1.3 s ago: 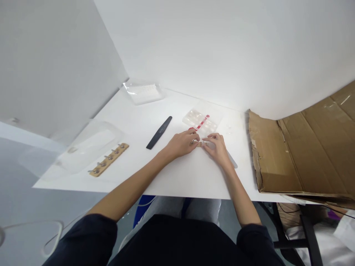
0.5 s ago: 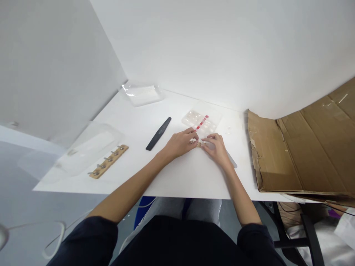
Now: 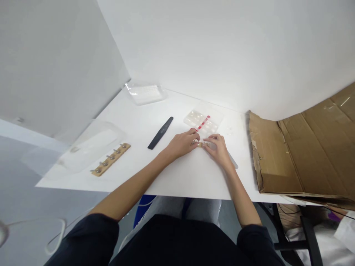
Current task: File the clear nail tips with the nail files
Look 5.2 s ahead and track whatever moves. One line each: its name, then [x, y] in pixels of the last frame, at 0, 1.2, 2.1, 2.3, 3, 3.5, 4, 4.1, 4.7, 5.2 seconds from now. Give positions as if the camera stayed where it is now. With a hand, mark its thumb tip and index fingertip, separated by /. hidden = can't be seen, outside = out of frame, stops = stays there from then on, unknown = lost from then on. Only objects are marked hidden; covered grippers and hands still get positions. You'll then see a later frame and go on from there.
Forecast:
left hand: [196, 142]/[196, 143] [197, 143]/[198, 143] [198, 143]/[197, 140] [196, 136]/[195, 133] [209, 125]/[210, 119] unknown
right hand: [203, 145]/[202, 141] [203, 145]/[202, 140] [226, 133]/[224, 128] [228, 132]/[228, 129] [221, 131]/[224, 127] unknown

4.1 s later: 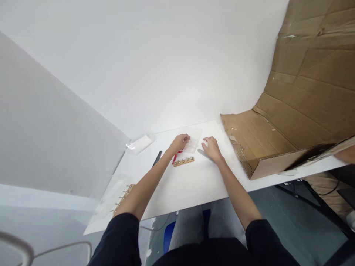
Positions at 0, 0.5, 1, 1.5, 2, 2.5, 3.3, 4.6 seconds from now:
black nail file: [157, 160] [157, 160] [157, 160] [157, 160] [156, 164] [177, 147] [179, 149] [186, 152]
clear nail tip: hidden [196, 142] [195, 147] [197, 148] [197, 148] [199, 148] [192, 149] [194, 146]
left hand: [192, 140]/[191, 136] [196, 144]/[198, 142] [194, 150]/[196, 146] [187, 153]/[191, 147] [158, 167]/[154, 167] [177, 145]/[178, 144] [178, 150]/[184, 145] [184, 153]/[192, 149]
right hand: [201, 142]/[202, 138] [196, 143]/[195, 141] [194, 145]/[192, 145] [194, 146]/[192, 146] [196, 144]/[195, 145] [196, 144]/[196, 143] [191, 147]/[194, 145] [192, 145]/[197, 146]

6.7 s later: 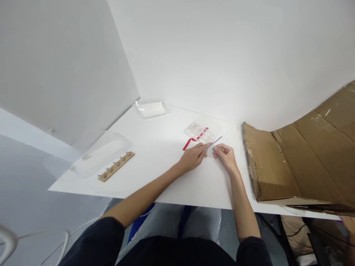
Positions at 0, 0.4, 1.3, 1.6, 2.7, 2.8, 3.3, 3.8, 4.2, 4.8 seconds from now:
black nail file: [210, 146] [210, 146] [209, 145] [209, 146] [207, 145] [202, 142] [180, 132] [175, 131] [171, 136] [171, 136]
left hand: [205, 150]/[211, 143] [204, 150]/[211, 144] [204, 149]/[210, 143] [204, 149]/[211, 143] [206, 145]/[210, 146] [201, 139]/[206, 144] [177, 131]/[182, 130] [178, 131]/[179, 127] [198, 148]/[198, 146] [197, 152]/[197, 152]
right hand: [214, 147]/[214, 150] [212, 148]/[213, 150] [211, 147]/[213, 150] [211, 147]/[212, 151] [209, 150]/[211, 153] [210, 149]/[211, 152] [212, 149]/[210, 147] [215, 146]/[214, 145] [220, 143]/[218, 142] [219, 143]/[217, 143]

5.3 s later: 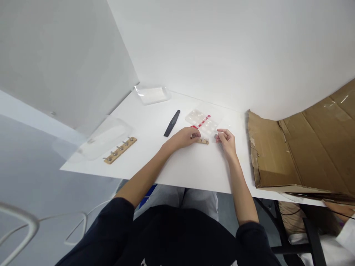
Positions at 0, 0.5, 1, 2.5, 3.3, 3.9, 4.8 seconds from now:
grey nail buffer file: hidden hidden hidden hidden [221, 141] [227, 130] [213, 103]
clear nail tip: [217, 133] [217, 134] [218, 134] [209, 136] [205, 126] [200, 69] [206, 75]
left hand: [199, 139]/[199, 140] [198, 138]/[199, 140] [197, 139]/[199, 141] [206, 137]/[208, 139] [207, 126]/[204, 130] [199, 69]/[197, 79] [210, 70]/[207, 87]
right hand: [219, 132]/[218, 132] [219, 133]/[218, 132] [219, 133]/[218, 132] [209, 138]/[208, 132] [219, 140]/[218, 135] [223, 126]/[224, 120] [211, 97]/[212, 68]

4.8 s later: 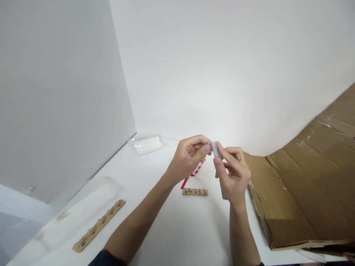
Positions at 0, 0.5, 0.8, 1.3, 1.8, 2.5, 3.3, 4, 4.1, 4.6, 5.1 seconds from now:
grey nail buffer file: [220, 168] [218, 168] [219, 164] [220, 165] [218, 163] [213, 162] [214, 167] [215, 168] [214, 168] [213, 166] [216, 168]
left hand: [216, 145]/[212, 153] [215, 146]/[211, 154] [215, 145]/[212, 153] [216, 147]/[213, 154] [215, 147]/[211, 155] [212, 147]/[210, 156] [214, 145]/[209, 153] [214, 143]/[208, 150] [208, 139]/[205, 147] [211, 141]/[207, 149] [219, 152]/[208, 159]
right hand: [216, 160]/[218, 145] [217, 158]/[221, 142] [218, 158]/[219, 143] [217, 159]/[222, 146] [216, 159]/[222, 141] [214, 164]/[215, 137] [216, 163]/[213, 138] [217, 165]/[214, 139] [217, 165]/[213, 140] [216, 166]/[215, 140] [219, 168]/[212, 143]

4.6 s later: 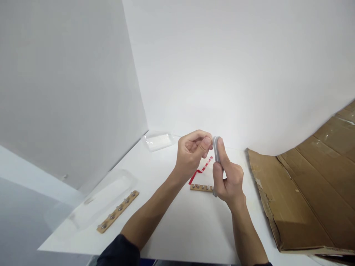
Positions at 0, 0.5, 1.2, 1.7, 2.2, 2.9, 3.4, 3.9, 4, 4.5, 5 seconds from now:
grey nail buffer file: [216, 163] [220, 165] [225, 171] [224, 171] [225, 171] [227, 169] [225, 173] [224, 166] [220, 164] [219, 160] [225, 162]
clear nail tip: [212, 140] [214, 150] [213, 145] [214, 146] [216, 149] [216, 148] [213, 141] [216, 143] [215, 144] [217, 145] [223, 149]
left hand: [215, 138]/[212, 146] [222, 149]/[212, 156] [218, 143]/[211, 153] [220, 144]/[214, 153] [223, 147]/[217, 154] [218, 145]/[216, 152] [215, 139]/[212, 146] [216, 140]/[213, 148] [218, 142]/[215, 150] [217, 143]/[217, 150] [224, 147]/[221, 156]
right hand: [220, 163]/[219, 137] [223, 165]/[216, 140] [225, 167]/[217, 142] [226, 168]/[219, 142] [226, 167]/[220, 141] [229, 166]/[224, 140] [224, 168]/[216, 143] [227, 164]/[222, 137] [224, 161]/[221, 136] [220, 160]/[219, 136] [228, 160]/[227, 135]

